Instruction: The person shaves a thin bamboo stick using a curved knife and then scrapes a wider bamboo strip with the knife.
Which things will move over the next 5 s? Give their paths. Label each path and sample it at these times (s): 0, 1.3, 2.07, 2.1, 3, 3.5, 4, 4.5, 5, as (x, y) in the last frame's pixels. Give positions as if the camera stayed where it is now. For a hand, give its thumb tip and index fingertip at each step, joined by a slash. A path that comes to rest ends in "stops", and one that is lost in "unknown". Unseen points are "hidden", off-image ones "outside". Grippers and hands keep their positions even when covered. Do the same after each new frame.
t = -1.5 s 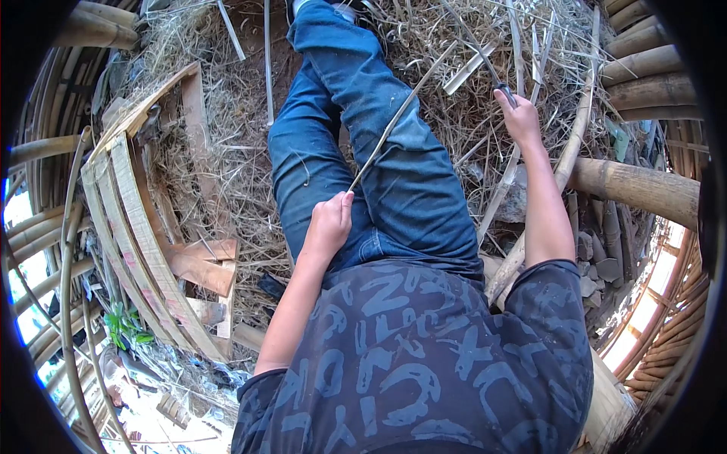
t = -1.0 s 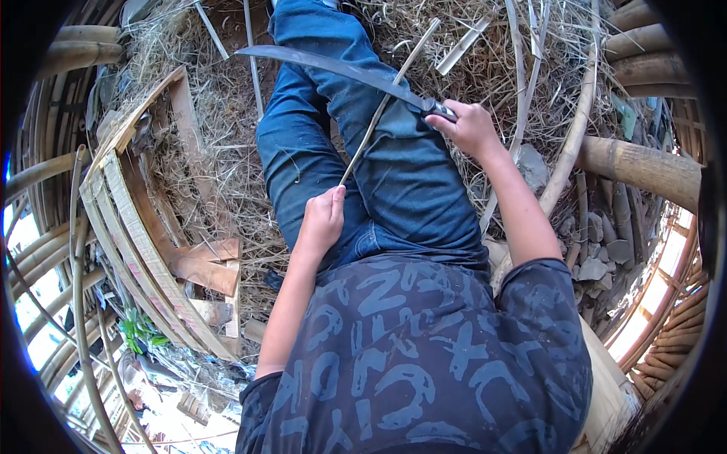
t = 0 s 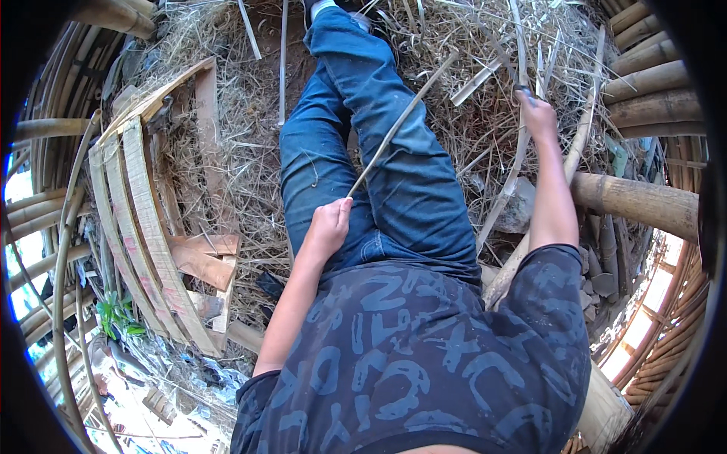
long curved knife: (502, 54) (414, 55) (426, 56) (443, 48) (476, 61) (419, 87) (375, 92) (366, 98) (369, 93)
thin bamboo stick: (398, 125) (395, 122) (395, 131) (396, 125) (396, 125) (383, 147) (373, 170) (363, 179) (354, 198)
left hand: (350, 198)/(348, 211) (347, 195)/(340, 216) (347, 196)/(342, 215) (345, 198)/(340, 217) (344, 199)/(339, 219) (335, 226)/(332, 250) (328, 254)/(325, 273) (319, 265)/(317, 281) (307, 291)/(307, 303)
right hand: (519, 92)/(526, 110) (460, 116)/(474, 128) (484, 96)/(500, 108) (490, 94)/(504, 107) (494, 99)/(502, 119) (447, 136)/(459, 141) (425, 151)/(437, 152) (416, 154)/(431, 154) (414, 152)/(432, 153)

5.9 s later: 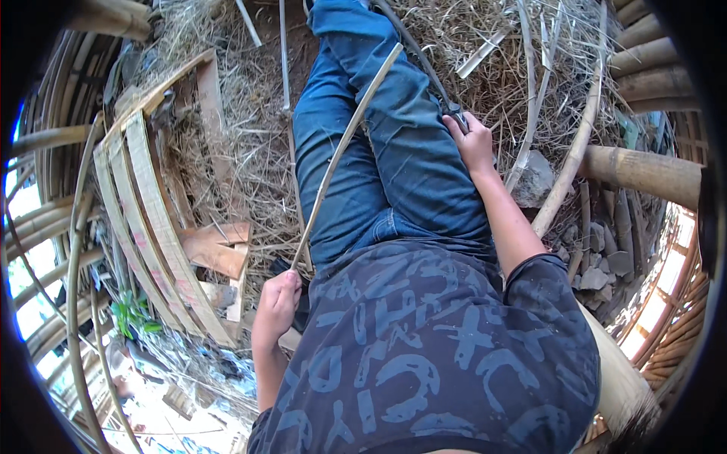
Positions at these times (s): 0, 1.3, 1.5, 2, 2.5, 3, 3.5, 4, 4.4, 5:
long curved knife: (418, 54) (376, 75) (372, 78) (370, 74) (368, 78) (367, 80) (372, 79) (391, 75) (417, 74) (396, 60)
thin bamboo stick: (338, 155) (406, 111) (403, 114) (390, 137) (372, 176) (375, 169) (372, 178) (374, 179) (338, 191) (402, 128)
left hand: (290, 270)/(295, 296) (364, 184)/(361, 206) (364, 191)/(359, 210) (347, 219)/(344, 231) (332, 270)/(331, 280) (334, 261)/(332, 272) (333, 268)/(329, 281) (332, 268)/(329, 280) (297, 299)/(296, 317) (353, 210)/(344, 236)
right hand: (444, 118)/(456, 122) (429, 123)/(447, 131) (427, 125)/(446, 129) (420, 125)/(442, 128) (420, 125)/(441, 127) (420, 128)/(443, 125) (424, 127)/(447, 125) (423, 126)/(447, 125) (434, 113)/(451, 122) (439, 130)/(452, 139)

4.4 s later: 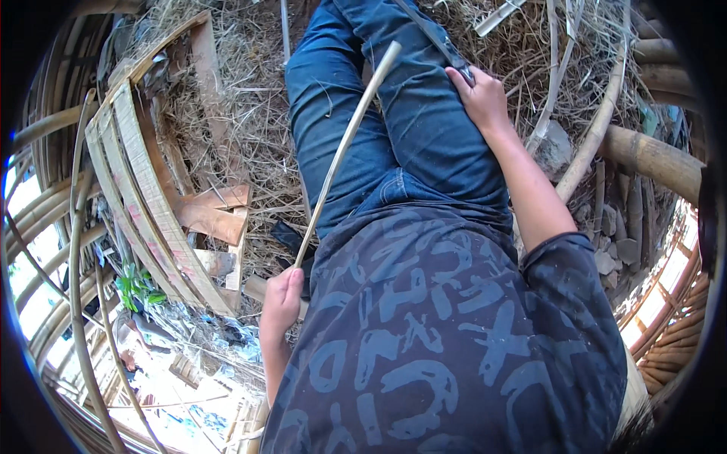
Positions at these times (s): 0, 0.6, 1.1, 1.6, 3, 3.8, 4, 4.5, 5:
long curved knife: (426, 28) (402, 12) (369, 44) (370, 36) (462, 24) (392, 21) (436, 23) (437, 16) (391, 21)
thin bamboo stick: (340, 153) (410, 84) (410, 80) (391, 113) (394, 102) (384, 122) (355, 158) (400, 109) (416, 99)
left hand: (297, 270)/(296, 289) (356, 173)/(346, 201) (362, 160)/(356, 187) (344, 200)/(338, 230) (341, 199)/(334, 227) (340, 217)/(335, 241) (312, 257)/(310, 277) (344, 202)/(337, 227) (359, 181)/(351, 205)
right hand: (446, 70)/(464, 81) (451, 87)/(466, 98) (433, 90)/(458, 87) (432, 86)/(457, 84) (471, 82)/(475, 92) (439, 77)/(461, 83) (451, 65)/(464, 77) (461, 78)/(471, 88) (448, 83)/(464, 90)

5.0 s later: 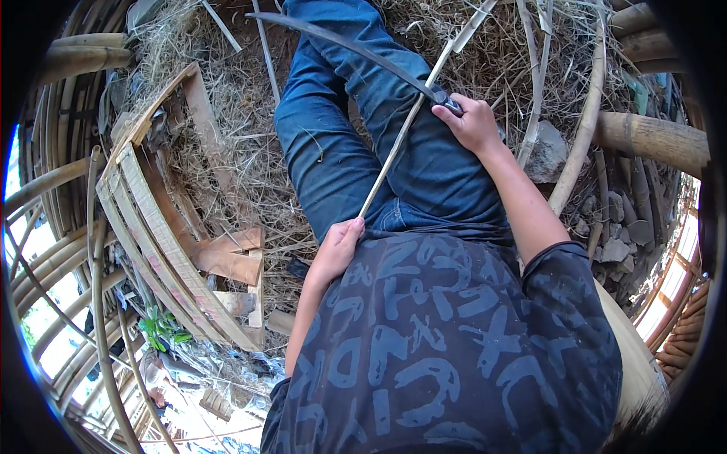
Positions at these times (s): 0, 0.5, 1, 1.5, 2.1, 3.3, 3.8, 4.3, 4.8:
long curved knife: (369, 54) (356, 67) (361, 56) (367, 50) (358, 63) (449, 41) (468, 31) (366, 69) (361, 70)
thin bamboo stick: (404, 129) (396, 124) (387, 145) (388, 111) (376, 134) (383, 116) (384, 110) (386, 113) (380, 128)
left hand: (360, 217)/(356, 240) (363, 208)/(360, 223) (352, 235)/(350, 247) (357, 196)/(354, 216) (347, 223)/(345, 237) (345, 217)/(342, 241) (351, 203)/(354, 218) (357, 204)/(358, 225) (349, 217)/(348, 239)
right hand: (432, 109)/(450, 111) (421, 110)/(443, 104) (425, 104)/(444, 104) (424, 101)/(445, 104) (416, 107)/(438, 105) (463, 94)/(466, 115) (474, 86)/(473, 115) (428, 111)/(450, 117) (422, 113)/(445, 113)

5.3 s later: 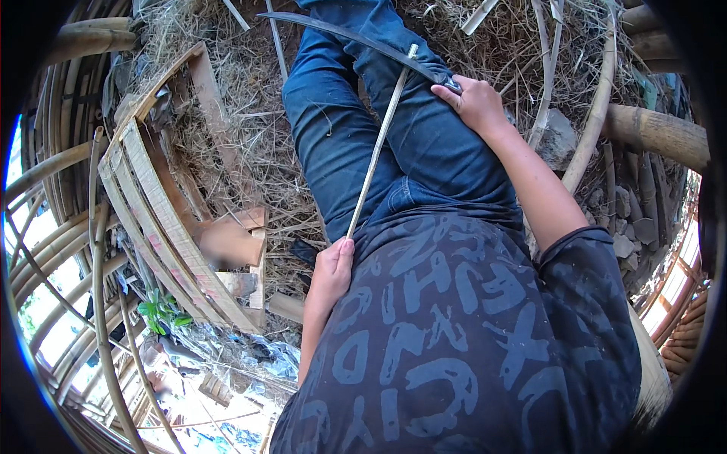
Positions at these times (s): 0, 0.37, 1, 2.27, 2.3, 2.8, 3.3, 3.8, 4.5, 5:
long curved knife: (369, 42) (417, 42) (469, 17) (379, 47) (379, 47) (378, 39) (385, 52) (394, 48) outside (314, 50)
thin bamboo stick: (378, 143) (359, 170) (390, 112) (387, 143) (387, 143) (382, 152) (390, 150) (391, 147) (381, 71) (397, 69)
left hand: (349, 239)/(349, 255) (325, 274)/(328, 290) (350, 213)/(342, 235) (351, 237)/(347, 259) (351, 239)/(346, 261) (344, 249)/(340, 271) (355, 245)/(349, 266) (357, 244)/(354, 264) (340, 197)/(334, 224) (347, 209)/(344, 235)
right hand: (432, 89)/(453, 91) (440, 74)/(458, 82) (479, 76)/(481, 100) (438, 95)/(460, 97) (437, 96)/(460, 98) (439, 92)/(462, 96) (456, 94)/(481, 92) (471, 87)/(496, 80) (485, 53)/(474, 64) (446, 99)/(470, 73)

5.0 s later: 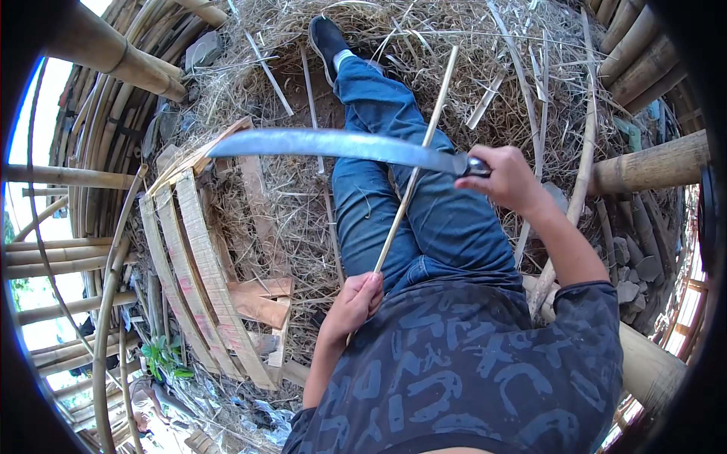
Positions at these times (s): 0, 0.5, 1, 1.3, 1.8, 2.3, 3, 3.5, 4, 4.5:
long curved knife: (361, 146) (503, 39) (367, 86) (384, 114) (400, 136) (392, 148) (399, 131) (386, 159) (398, 141) (431, 131)
thin bamboo stick: (419, 165) (374, 171) (420, 148) (432, 171) (425, 176) (423, 178) (415, 199) (416, 194) (408, 217) (355, 253)
left hand: (378, 274)/(374, 295) (357, 285)/(357, 308) (389, 257)/(385, 278) (389, 253)/(380, 279) (401, 245)/(396, 265) (401, 244)/(398, 268) (389, 271)/(391, 293) (392, 261)/(393, 287) (380, 289)/(382, 315) (336, 337)/(339, 359)
right hand: (455, 187)/(472, 165) (515, 99)/(519, 110) (453, 181)/(475, 178) (450, 178)/(471, 179) (451, 182)/(469, 186) (447, 181)/(467, 185) (444, 173)/(460, 177) (441, 185)/(459, 180) (441, 177)/(457, 177) (450, 161)/(463, 170)

